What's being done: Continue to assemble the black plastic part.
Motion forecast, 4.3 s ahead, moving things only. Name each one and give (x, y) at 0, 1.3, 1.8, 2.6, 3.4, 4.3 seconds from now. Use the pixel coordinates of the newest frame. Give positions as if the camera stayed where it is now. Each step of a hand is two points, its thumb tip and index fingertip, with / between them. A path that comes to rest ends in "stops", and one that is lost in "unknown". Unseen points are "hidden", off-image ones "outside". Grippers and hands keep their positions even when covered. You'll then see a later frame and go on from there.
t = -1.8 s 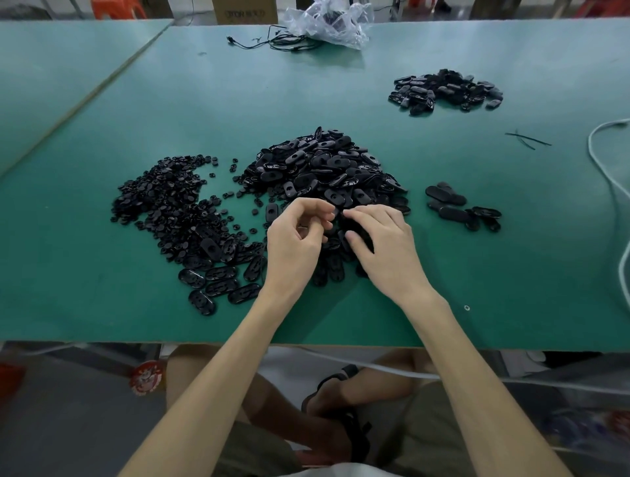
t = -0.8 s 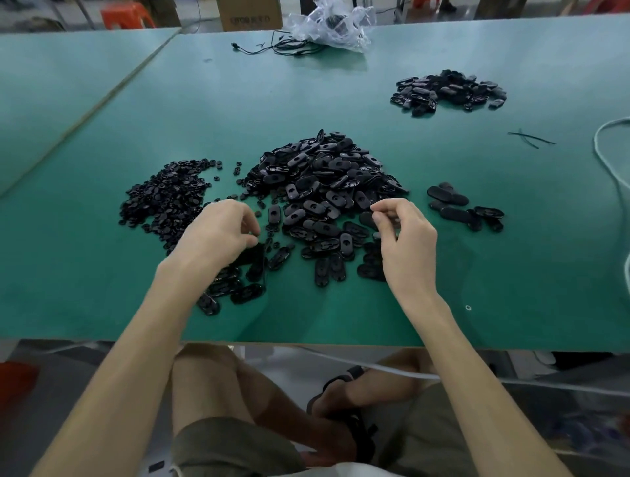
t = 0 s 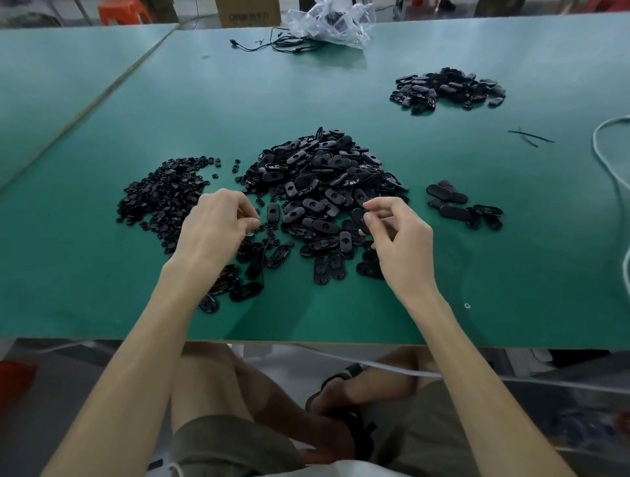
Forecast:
black oval plastic shell: (360, 218) (359, 220) (357, 222) (357, 222) (353, 218) (341, 224)
small black plastic insert: hidden hidden hidden (332, 215) (336, 224) (336, 227)
left hand: (255, 220)/(253, 220) (226, 215)/(227, 220) (238, 214)/(240, 218) (327, 220)/(327, 215) (331, 229)/(331, 224) (333, 231)/(332, 228)
right hand: (370, 216)/(365, 208) (368, 217)/(363, 211) (367, 218)/(362, 212) (366, 219)/(368, 208) (362, 225)/(359, 212) (349, 235)/(345, 221)

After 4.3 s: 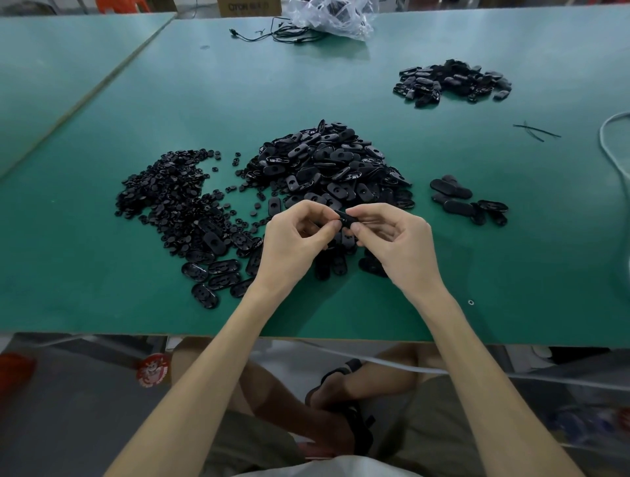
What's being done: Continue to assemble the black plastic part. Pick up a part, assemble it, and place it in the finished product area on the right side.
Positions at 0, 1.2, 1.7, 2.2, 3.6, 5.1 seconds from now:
black oval plastic shell: (345, 217) (328, 207) (344, 216) (344, 220) (335, 227) (419, 198)
left hand: (337, 225)/(336, 222) (328, 213)/(327, 207) (343, 229)/(342, 211) (336, 228)/(345, 215) (329, 234)/(342, 224) (321, 216)/(334, 209)
right hand: (354, 229)/(350, 214) (355, 221)/(355, 208) (354, 221)/(350, 212) (352, 225)/(352, 226) (346, 235)/(347, 235) (428, 207)/(422, 193)

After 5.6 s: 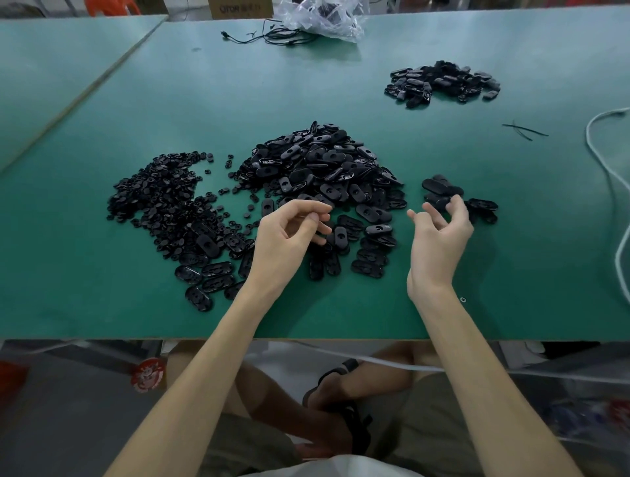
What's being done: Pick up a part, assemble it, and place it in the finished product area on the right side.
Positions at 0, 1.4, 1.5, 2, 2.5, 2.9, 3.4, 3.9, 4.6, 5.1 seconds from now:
black oval plastic shell: hidden (356, 210) (360, 206) (350, 217) (349, 215) (353, 209) (344, 215) (349, 215) (338, 219) (341, 219)
small black plastic insert: hidden hidden (268, 197) (331, 208) (332, 212) (332, 211) (337, 213) hidden hidden hidden
left hand: (311, 217)/(325, 211) (247, 206)/(253, 200) (258, 200)/(265, 194) (327, 220)/(325, 204) (330, 220)/(329, 206) (332, 220)/(329, 207) (335, 222)/(334, 207) (339, 226)/(333, 211) (338, 226)/(327, 212) (335, 220)/(330, 215)
right hand: (423, 215)/(455, 196) (363, 217)/(362, 213) (368, 211)/(369, 207) (363, 213)/(361, 208) (358, 224)/(356, 209) (360, 220)/(360, 203) (347, 229)/(352, 208) (361, 215)/(358, 210) (347, 229)/(348, 224) (347, 225)/(344, 217)

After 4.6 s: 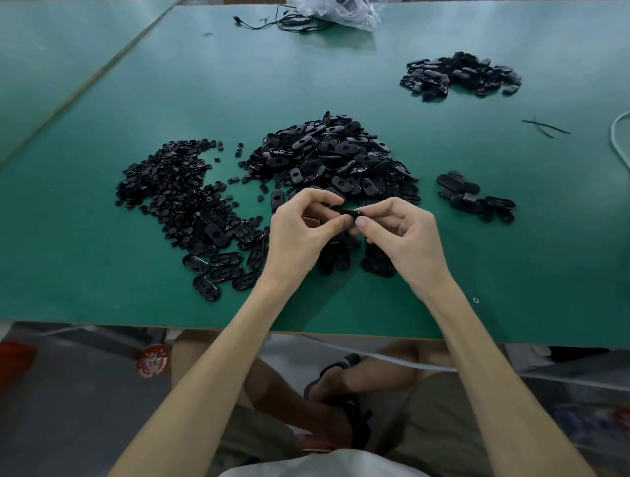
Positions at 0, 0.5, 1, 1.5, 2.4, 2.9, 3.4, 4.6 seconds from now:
left hand: (349, 219)/(338, 205) (346, 213)/(340, 208) (338, 203)/(339, 202) (349, 215)/(348, 209) (350, 221)/(355, 211) (343, 223)/(351, 205) stops
right hand: (357, 223)/(359, 217) (358, 218)/(356, 210) (357, 216)/(354, 211) (361, 212)/(356, 207) (367, 213)/(370, 206) (359, 220)/(358, 209) (359, 221)/(360, 210) (358, 225)/(354, 216)

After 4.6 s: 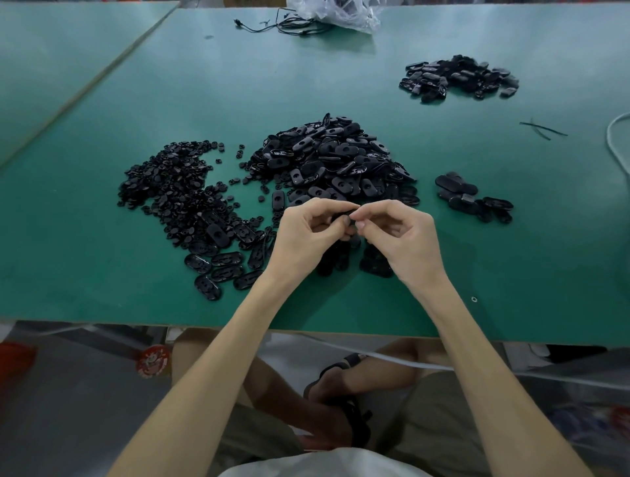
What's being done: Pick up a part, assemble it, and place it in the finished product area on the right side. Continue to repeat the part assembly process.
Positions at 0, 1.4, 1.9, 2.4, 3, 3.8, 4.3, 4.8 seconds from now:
black oval plastic shell: (345, 218) (464, 199) stops
black oval plastic shell: hidden (292, 202) (302, 207) (297, 210) (344, 225) (353, 218) stops
left hand: (344, 221)/(349, 209) (284, 207)/(279, 199) (295, 212)/(288, 212) (284, 217)/(283, 213) (333, 231)/(329, 228) (240, 198)/(226, 197) (244, 198)/(242, 200) (246, 189)/(247, 194)
right hand: (358, 226)/(354, 217) (412, 210)/(421, 193) (407, 213)/(411, 195) (398, 213)/(394, 201) (355, 221)/(352, 213) (364, 221)/(361, 211) (365, 218)/(362, 210) (367, 217)/(362, 208)

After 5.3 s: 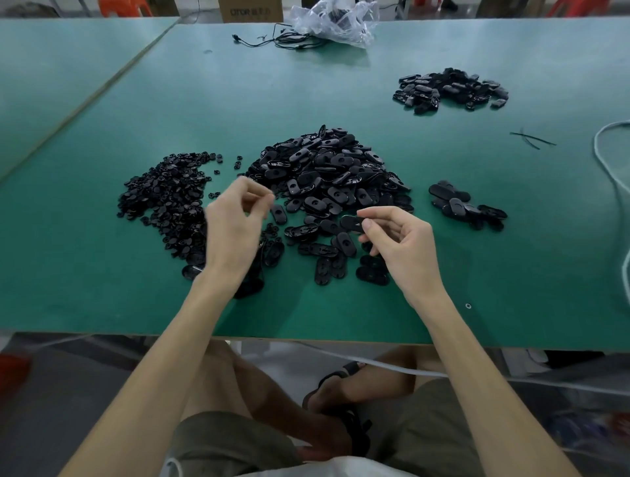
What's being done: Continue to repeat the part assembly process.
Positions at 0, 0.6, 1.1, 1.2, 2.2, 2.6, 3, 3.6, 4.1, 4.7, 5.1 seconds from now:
black oval plastic shell: (352, 223) (355, 219) (355, 218) (354, 220) (352, 222) (354, 222) (355, 222) (355, 223) (352, 226) (346, 227) (341, 229)
small black plastic insert: (273, 195) (338, 217) (338, 212) (338, 212) hidden hidden hidden hidden hidden hidden hidden
left hand: (273, 198)/(272, 197) (344, 227)/(331, 217) (331, 219)/(334, 208) (335, 218)/(333, 211) (339, 220)/(344, 214) (344, 226)/(344, 219) (346, 229)/(345, 220) (349, 231)/(346, 221) (348, 235)/(344, 225) (347, 234)/(344, 225) (342, 235)/(346, 227)
right hand: (366, 224)/(359, 215) (366, 219)/(365, 212) (367, 222)/(367, 210) (364, 224)/(364, 211) (361, 224)/(362, 225) (362, 223)/(362, 223) (359, 224)/(362, 226) (358, 225)/(367, 224) (354, 231)/(362, 222) stops

